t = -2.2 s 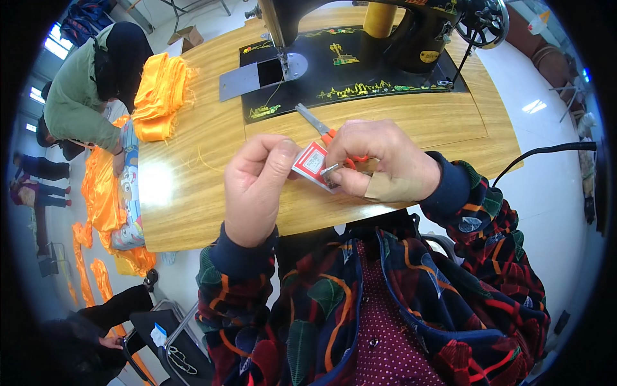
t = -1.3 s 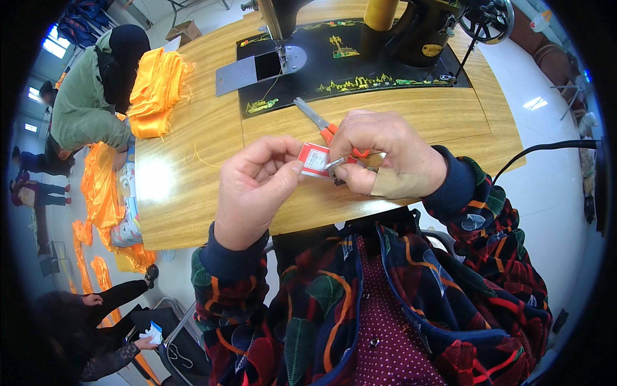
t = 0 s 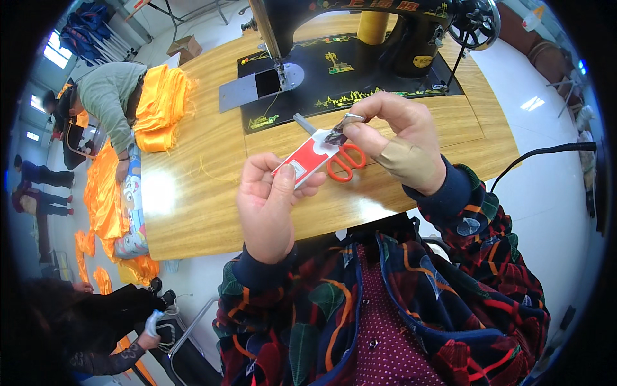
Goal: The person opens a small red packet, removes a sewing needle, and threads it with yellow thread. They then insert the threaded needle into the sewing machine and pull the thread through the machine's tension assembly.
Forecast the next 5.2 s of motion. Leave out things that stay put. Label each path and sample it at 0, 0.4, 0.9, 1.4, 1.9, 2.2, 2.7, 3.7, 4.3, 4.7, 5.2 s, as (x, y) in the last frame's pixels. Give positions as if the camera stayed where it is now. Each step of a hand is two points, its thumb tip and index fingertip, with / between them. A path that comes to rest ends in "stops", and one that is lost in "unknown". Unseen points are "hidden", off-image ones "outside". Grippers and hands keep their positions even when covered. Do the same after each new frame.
small red needle packet: (308, 158) (314, 158) (314, 161) (314, 163) (314, 163) (316, 164) (315, 164) (313, 166) (305, 173) (307, 172) (305, 168)
small metal screwdriver: (351, 119) (343, 121) (339, 125) hidden hidden hidden hidden hidden hidden hidden hidden
left hand: (285, 164)/(282, 162) (298, 171)/(296, 157) (283, 164)/(306, 145) (285, 163)/(306, 146) unknown
right hand: (353, 129)/(349, 122) (345, 134)/(342, 126) (340, 138)/(336, 134) (331, 144)/(330, 145) (336, 142)/(337, 140) (336, 143)/(339, 140) (334, 154)/(330, 154) (330, 171)/(325, 151) (320, 176)/(327, 176) (322, 168)/(331, 174) (327, 163)/(325, 150)

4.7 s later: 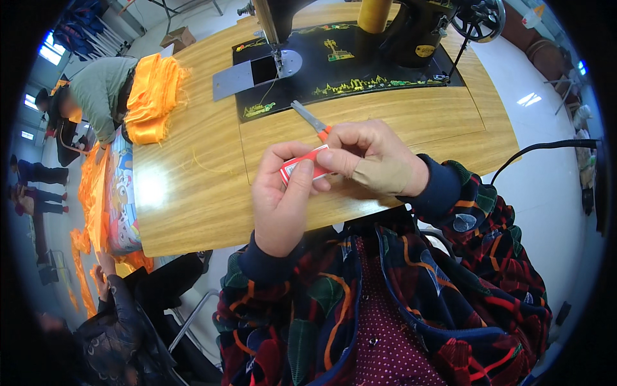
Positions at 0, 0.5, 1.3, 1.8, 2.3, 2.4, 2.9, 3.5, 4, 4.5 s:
left hand: (306, 162)/(307, 147) (292, 161)/(292, 144) (290, 157)/(291, 142) (291, 159)/(290, 141) (295, 162)/(296, 144) (294, 162)/(296, 144) (299, 164)/(301, 146) (300, 166)/(295, 142) (308, 172)/(307, 144) (314, 178)/(315, 159)
right hand: (322, 159)/(331, 166) (328, 154)/(326, 140) (327, 172)/(328, 155) (326, 171)/(326, 157) (328, 175)/(334, 170) (328, 175)/(334, 170) (329, 171)/(333, 168) (329, 173)/(331, 171) (332, 173)/(336, 172) (331, 175)/(341, 172)

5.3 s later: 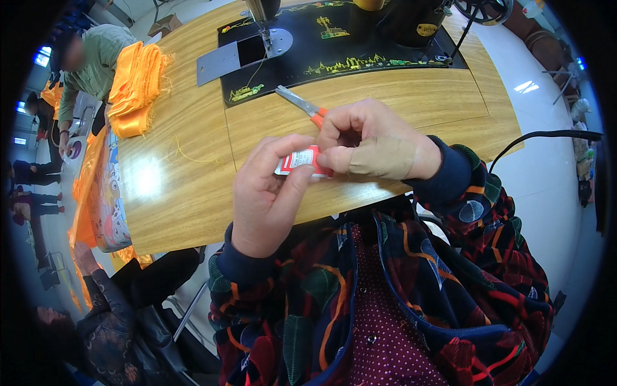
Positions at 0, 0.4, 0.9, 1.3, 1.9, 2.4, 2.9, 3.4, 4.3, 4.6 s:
small red needle packet: (304, 161) (300, 161) (301, 157) (302, 161) (442, 183) (429, 189) hidden hidden hidden hidden
wooden table drawer: hidden hidden hidden hidden (342, 186) (373, 188) (379, 195) hidden hidden hidden
left hand: (308, 170)/(310, 143) (306, 169)/(307, 143) (300, 164)/(292, 133) (299, 174)/(281, 134) (292, 205)/(302, 184) (302, 221)/(298, 185) (300, 221)/(294, 187) (326, 236)/(333, 232) (348, 98)/(346, 86) (341, 87)/(342, 76)
right hand: (324, 161)/(332, 162) (322, 162)/(332, 161) (316, 160)/(321, 155) (326, 165)/(326, 160) (453, 196)/(447, 184) (444, 196)/(445, 189) (422, 197)/(429, 194) (398, 109)/(396, 98) (370, 91)/(371, 87) (358, 88)/(357, 92)

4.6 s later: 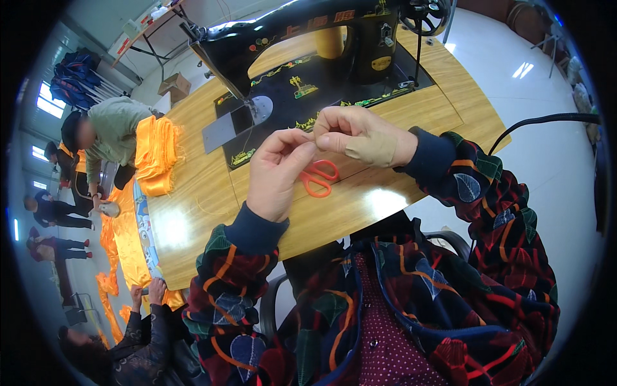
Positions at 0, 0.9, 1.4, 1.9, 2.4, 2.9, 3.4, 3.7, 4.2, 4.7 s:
sewing machine needle: (313, 138) hidden hidden hidden hidden hidden hidden (260, 152) (262, 139) (264, 144)
yellow thread: (248, 138) (248, 138) (256, 125) (248, 128) (258, 135) (254, 132) (260, 125) (242, 126) (234, 128) (234, 125)
small metal screwdriver: hidden hidden hidden hidden hidden (275, 143) (277, 149) (279, 153) (281, 161) (283, 162)
left hand: (307, 146)/(307, 136) (234, 108)/(234, 108) (251, 108)/(251, 105) (234, 133)/(234, 132) (271, 169)/(278, 158) (266, 159)/(277, 159) (256, 155)/(257, 140) (264, 159)/(266, 142) (259, 156)/(257, 152) (252, 154)/(252, 146)
right hand: (318, 145)/(322, 146) (284, 108)/(285, 105) (274, 98)/(274, 97) (280, 117)/(279, 116) (289, 164)/(262, 159) (297, 144)/(289, 132) (280, 147)/(276, 148) (274, 158)/(275, 158) (278, 146)/(275, 150) (278, 148)/(276, 151)

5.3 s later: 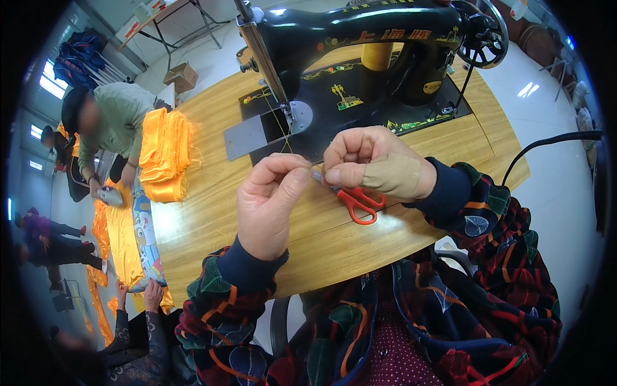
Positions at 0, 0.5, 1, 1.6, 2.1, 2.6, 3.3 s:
left hand: (300, 174)/(302, 166) (303, 173)/(304, 163) (305, 175)/(304, 170) (302, 172)/(305, 170) (303, 175)/(303, 180) stops

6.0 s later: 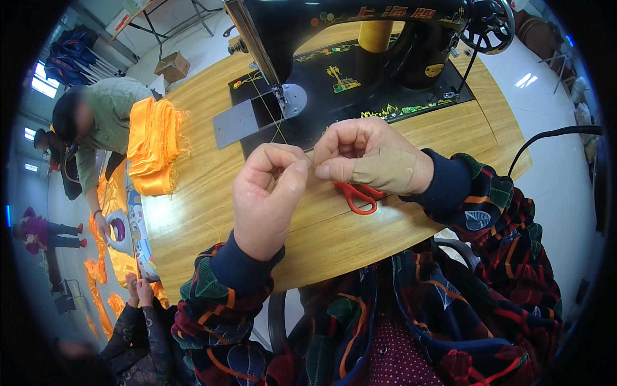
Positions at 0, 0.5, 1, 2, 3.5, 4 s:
yellow thread: hidden (274, 122) (274, 123) (275, 123) (253, 101) (270, 103)
right hand: (324, 172)/(315, 166) (323, 173)/(315, 166) (323, 173)/(315, 166) (323, 173)/(316, 166) (365, 141)/(364, 133) (367, 140)/(369, 134)

